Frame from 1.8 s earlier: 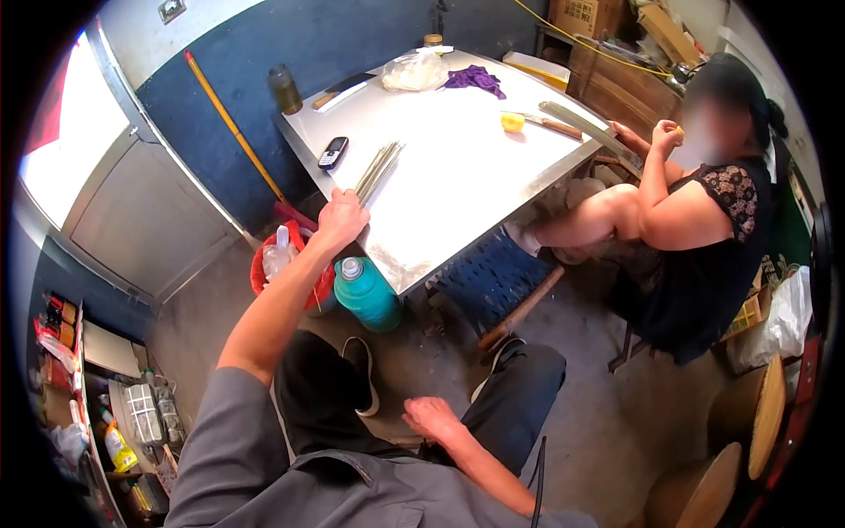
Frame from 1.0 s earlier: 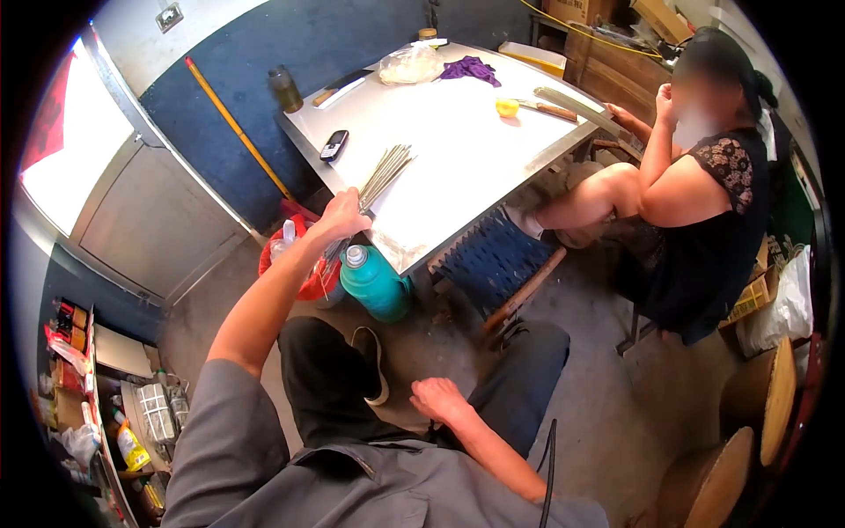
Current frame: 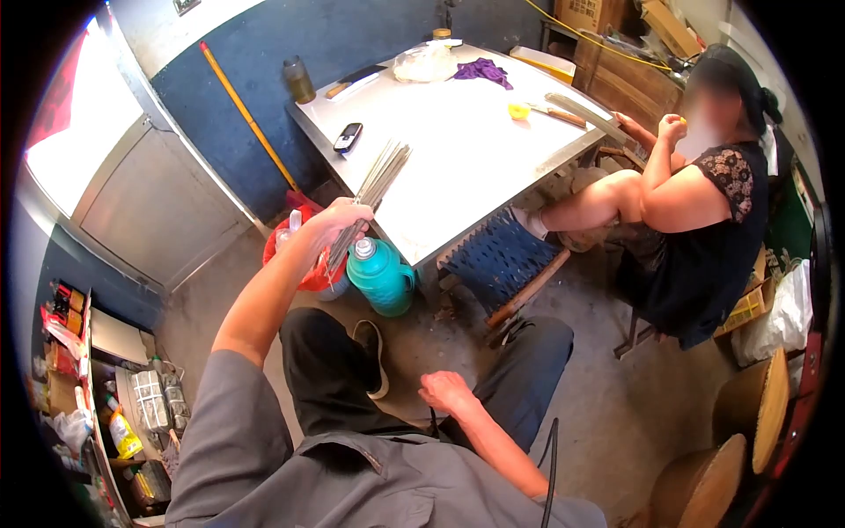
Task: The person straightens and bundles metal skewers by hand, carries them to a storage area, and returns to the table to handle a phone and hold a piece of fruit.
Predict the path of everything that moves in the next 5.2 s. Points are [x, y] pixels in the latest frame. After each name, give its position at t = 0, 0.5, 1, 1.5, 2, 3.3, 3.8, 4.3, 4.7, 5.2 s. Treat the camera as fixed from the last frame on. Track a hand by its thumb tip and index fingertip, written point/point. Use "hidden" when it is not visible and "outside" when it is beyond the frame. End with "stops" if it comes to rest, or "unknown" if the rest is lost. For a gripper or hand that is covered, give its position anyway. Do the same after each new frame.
bundle of metal skewers: [366, 202] [361, 212] [360, 207] [381, 180] [394, 122] [410, 139] [407, 134] [410, 137] [414, 144] [422, 146]
left hand: [372, 215]/[367, 217] [368, 224]/[364, 227] [367, 217]/[373, 219] [386, 198]/[396, 199] [410, 161]/[406, 157] [425, 193]/[425, 170] [427, 181]/[423, 166] [430, 188]/[427, 180] [433, 194]/[427, 174] [430, 201]/[425, 184]
right hand: [420, 392]/[430, 388] [421, 390]/[430, 386] [412, 376]/[415, 370] [430, 203]/[428, 203] [387, 87]/[391, 94] [376, 148]/[382, 145] [372, 142]/[376, 142] [374, 139]/[378, 140] [381, 154]/[383, 155] [388, 162]/[391, 159]

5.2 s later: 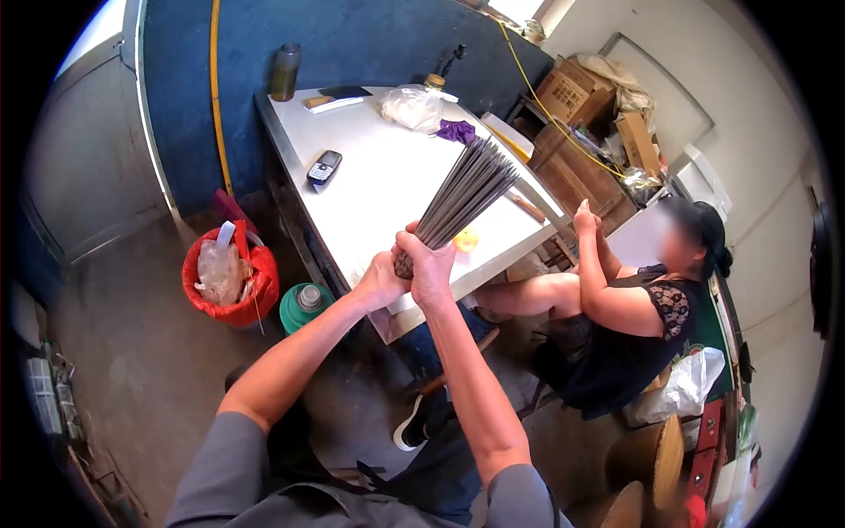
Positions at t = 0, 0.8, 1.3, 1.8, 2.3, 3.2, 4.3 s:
bundle of metal skewers: [436, 227] [433, 230] [403, 224] [391, 313] [364, 421] [378, 417] [440, 397]
left hand: [422, 283]/[416, 260] [431, 284]/[426, 258] [415, 274]/[420, 222] [422, 298]/[407, 311] [377, 383]/[366, 398] [405, 428]/[392, 425] [436, 399]/[431, 397]
right hand: [402, 236]/[405, 233] [402, 246]/[404, 247] [383, 249]/[385, 237] [367, 359]/[371, 346] [362, 467]/[367, 456] [374, 488]/[382, 476] [470, 394]/[483, 377]

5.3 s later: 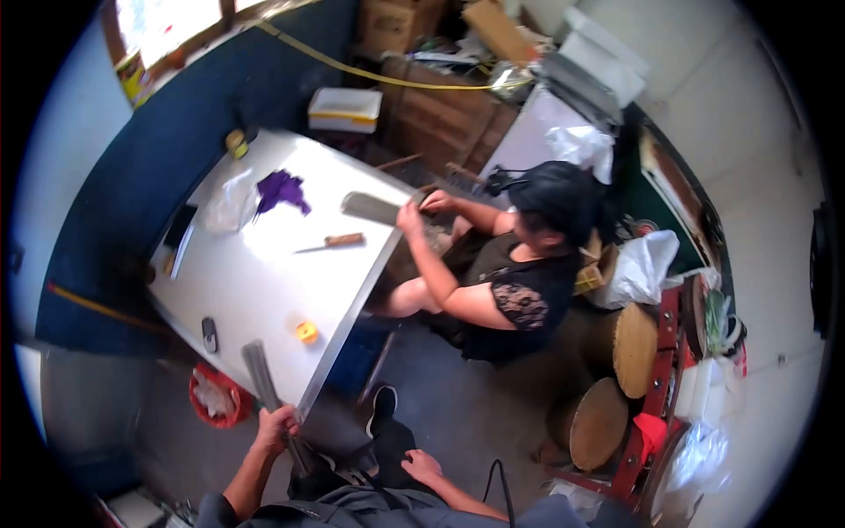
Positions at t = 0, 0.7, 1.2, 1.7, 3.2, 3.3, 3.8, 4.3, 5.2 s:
bundle of metal skewers: [276, 411] [375, 403] [524, 418] [591, 369] [640, 270] [638, 259] [619, 235] [611, 207] [555, 151]
left hand: [292, 408]/[285, 414] [391, 412]/[383, 411] [528, 434]/[522, 434] [597, 378]/[595, 375] [644, 273]/[642, 274] [642, 262]/[641, 261] [621, 233]/[622, 236] [610, 202]/[612, 206] [556, 148]/[557, 150]
right hand: [402, 460]/[407, 449] [438, 485]/[439, 482] [500, 487]/[496, 484] [538, 465]/[532, 463] [698, 345]/[691, 348] [699, 330]/[695, 335] [655, 248]/[652, 250] [639, 205]/[635, 205] [573, 119]/[569, 109]

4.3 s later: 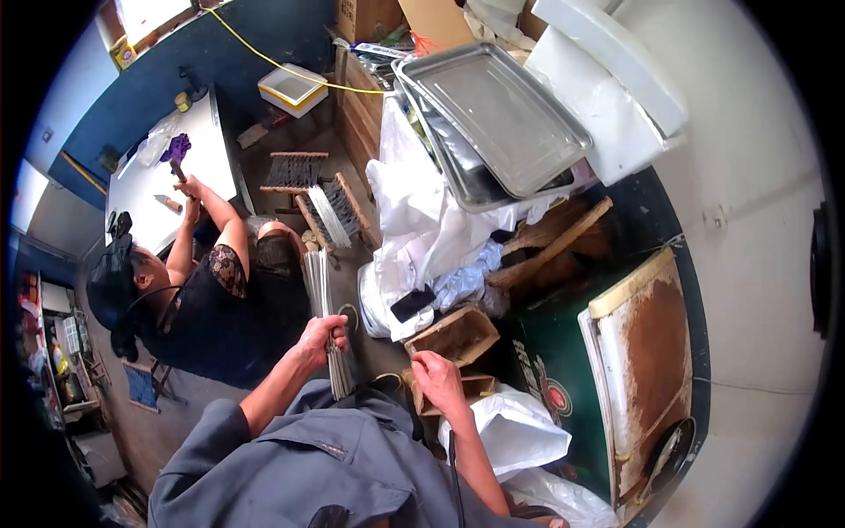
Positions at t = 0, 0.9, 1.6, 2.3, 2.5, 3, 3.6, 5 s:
bundle of metal skewers: [327, 323] [314, 197] [342, 75] [369, 69] [374, 69] [399, 69] [402, 72] hidden
left hand: [346, 316]/[336, 325] [329, 192]/[320, 197] [344, 82]/[340, 85] [369, 69]/[370, 70] [375, 69]/[375, 70] [401, 67]/[401, 68] [406, 69]/[407, 68] [309, 327]/[310, 337]
right hand: [417, 363]/[417, 357] [403, 155]/[410, 137] [407, 151]/[418, 133] [400, 166]/[422, 156] [402, 178]/[425, 170] [400, 202]/[421, 201] [402, 193]/[419, 188] [371, 315]/[365, 306]

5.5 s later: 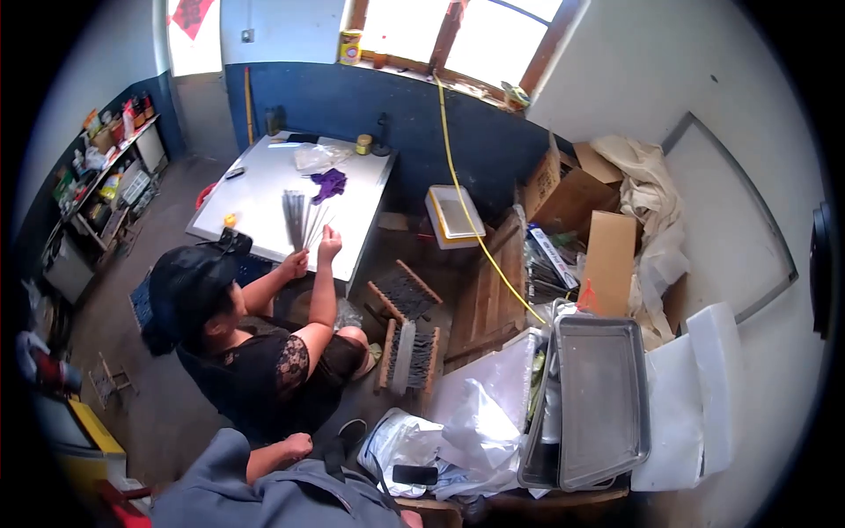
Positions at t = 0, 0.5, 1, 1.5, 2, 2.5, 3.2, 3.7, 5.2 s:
left hand: [308, 449]/[305, 454] [288, 513]/[284, 509] [312, 507]/[311, 503] [243, 505]/[248, 505] [221, 489]/[226, 496] [163, 456]/[161, 449] [127, 426]/[131, 427] [133, 408]/[137, 412] [142, 193]/[148, 198]
right hand: [393, 507]/[394, 508] [388, 514]/[386, 517] outside/[386, 527] [325, 502]/[334, 500] [293, 485]/[300, 487] [267, 472]/[276, 473] [162, 360]/[167, 359] [170, 307]/[174, 311] [191, 301]/[195, 305]

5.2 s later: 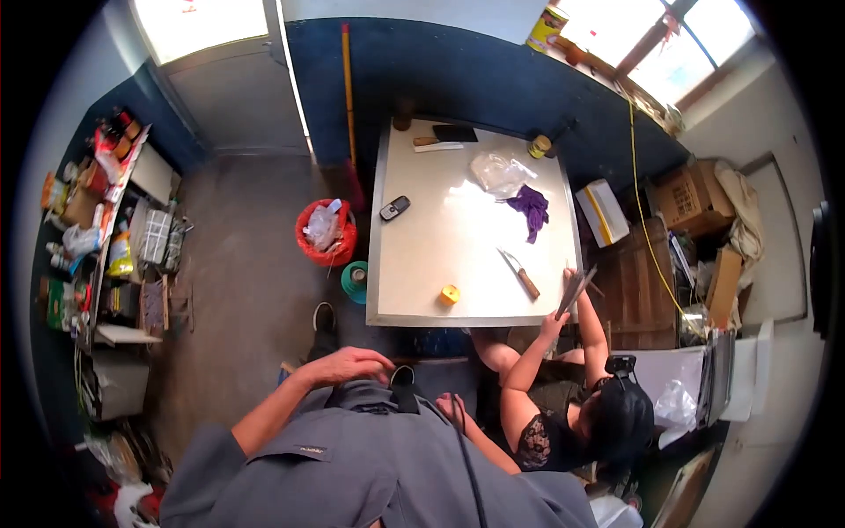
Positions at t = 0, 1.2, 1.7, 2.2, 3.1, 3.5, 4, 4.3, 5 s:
left hand: [378, 369]/[392, 368] [300, 326]/[299, 325] [296, 310]/[300, 312] [280, 294]/[285, 295] [274, 315]/[274, 314] [301, 287]/[302, 285] [392, 211]/[385, 203] stops
right hand: [434, 403]/[436, 403] [384, 387]/[385, 385] [391, 395]/[391, 395] [353, 369]/[353, 375] [337, 378]/[338, 380] [340, 384]/[342, 385] [333, 395]/[336, 396] [333, 393]/[336, 395] [336, 388]/[335, 387]

